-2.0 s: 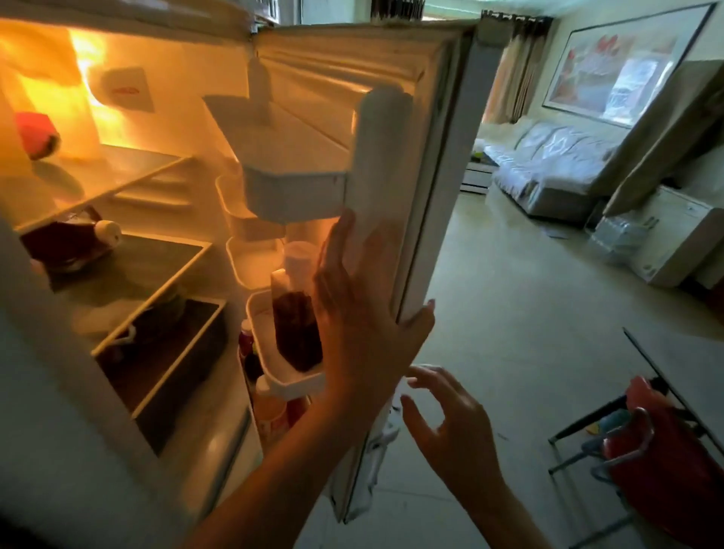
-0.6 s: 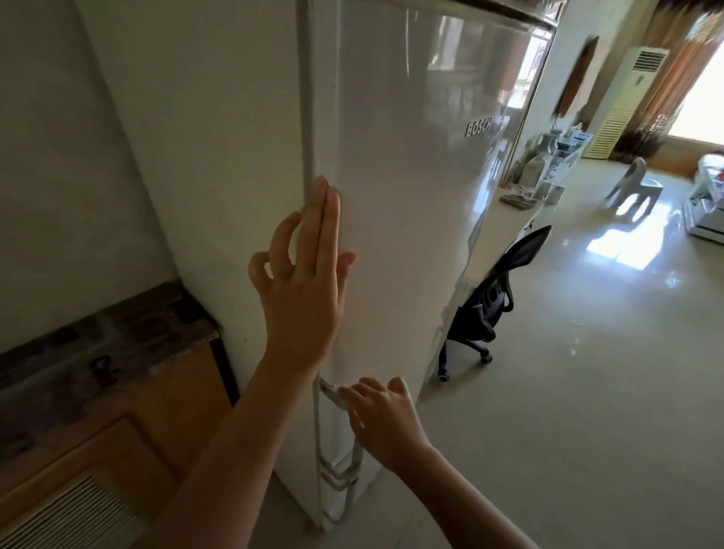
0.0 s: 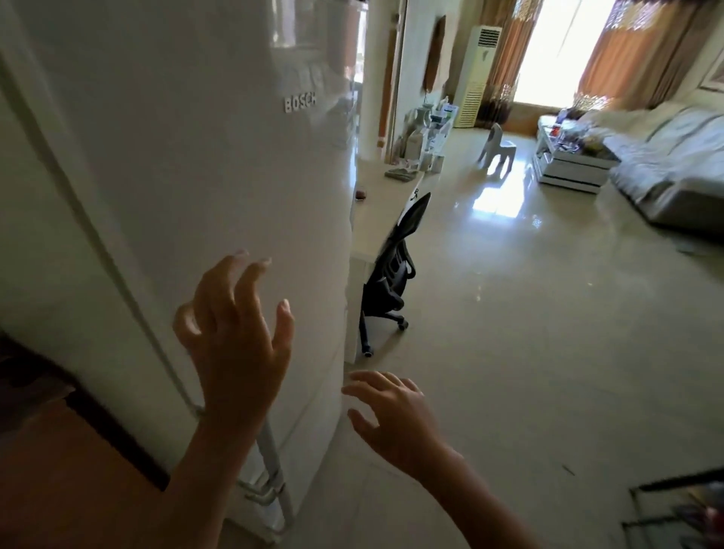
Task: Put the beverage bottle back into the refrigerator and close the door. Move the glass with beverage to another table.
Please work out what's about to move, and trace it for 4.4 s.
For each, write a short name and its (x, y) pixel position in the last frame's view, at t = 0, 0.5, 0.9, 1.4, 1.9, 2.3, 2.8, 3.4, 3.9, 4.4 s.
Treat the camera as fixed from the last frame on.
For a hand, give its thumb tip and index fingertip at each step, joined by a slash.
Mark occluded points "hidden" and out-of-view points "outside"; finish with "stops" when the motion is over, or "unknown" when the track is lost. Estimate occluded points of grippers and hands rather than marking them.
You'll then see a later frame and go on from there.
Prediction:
left hand: (278, 298)/(253, 260) (527, 335)/(507, 306) (572, 303)/(553, 281) (563, 244)/(550, 233) (524, 206)/(511, 199) (483, 193)/(470, 190) (443, 168)/(433, 166) (410, 168)/(400, 169) (398, 181)/(388, 184) (396, 187)/(386, 191)
right hand: (347, 407)/(340, 386) (592, 383)/(582, 361) (637, 324)/(630, 309) (607, 248)/(601, 242) (554, 203)/(545, 201) (508, 186)/(499, 185) (463, 163)/(456, 162) (415, 163)/(408, 163) (375, 183)/(359, 174) (367, 191)/(354, 185)

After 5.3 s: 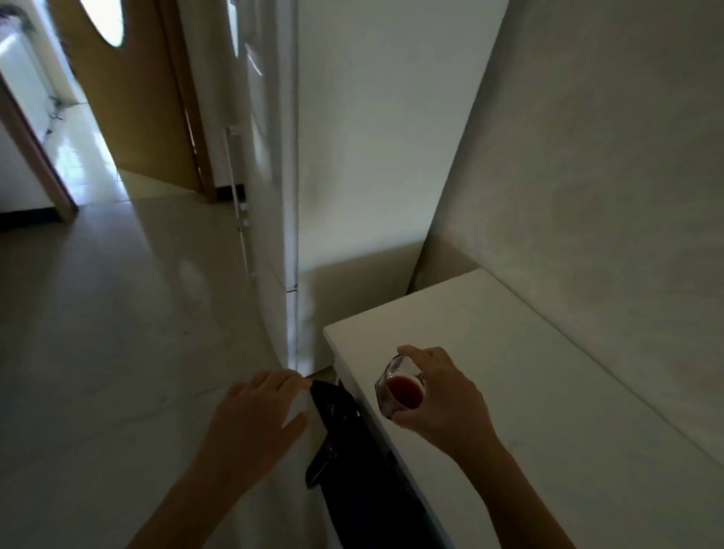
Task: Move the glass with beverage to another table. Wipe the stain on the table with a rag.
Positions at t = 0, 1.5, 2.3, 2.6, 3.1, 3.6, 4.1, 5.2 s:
small glass of red beverage: (402, 387) outside outside outside outside outside outside hidden
left hand: (313, 409)/(314, 380) outside outside outside outside outside outside outside
right hand: (384, 413)/(396, 348) outside outside outside outside outside outside outside

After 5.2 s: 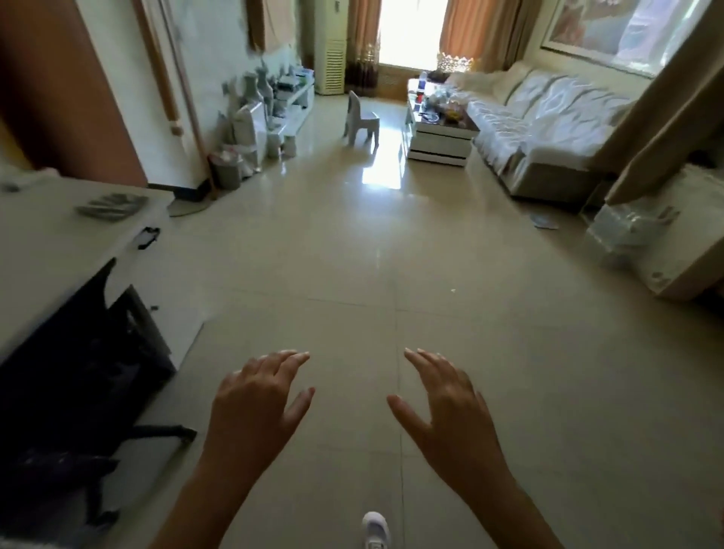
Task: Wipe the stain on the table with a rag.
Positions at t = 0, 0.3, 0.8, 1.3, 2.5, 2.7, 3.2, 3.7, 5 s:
gray-green rag: (112, 206) (112, 206) (112, 206) (112, 206) (109, 199) (83, 202) outside outside outside
left hand: (309, 401)/(302, 363) (269, 316)/(257, 293) (179, 255)/(159, 243) (88, 225)/(69, 219) (51, 245)/(32, 242) (26, 252)/(4, 252) outside outside outside
right hand: (390, 396)/(406, 348) (327, 293)/(332, 263) (223, 223)/(218, 204) (118, 190)/(110, 175) (104, 207)/(94, 205) (84, 204)/(73, 203) outside outside outside

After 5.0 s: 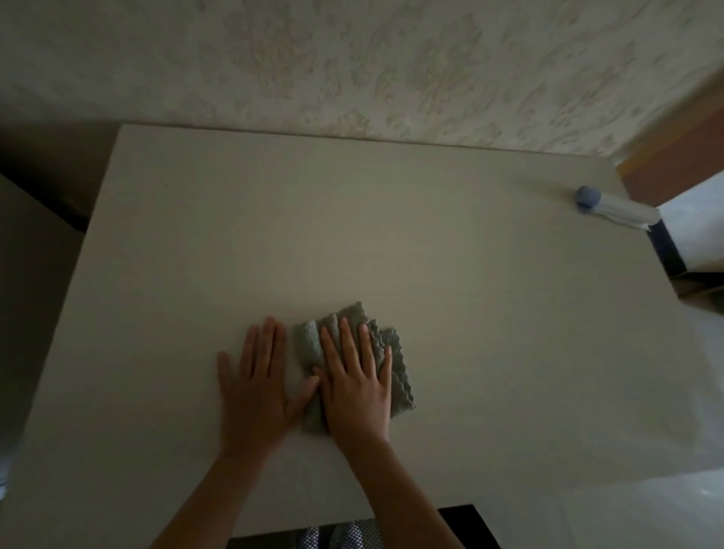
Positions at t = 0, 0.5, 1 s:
gray-green rag: (354, 362) (518, 368) (636, 382)
left hand: (312, 371)/(278, 337) (326, 364)/(278, 342) (512, 350)/(459, 330)
right hand: (322, 366)/(332, 329) (474, 361)/(483, 330) (581, 373)/(585, 363)

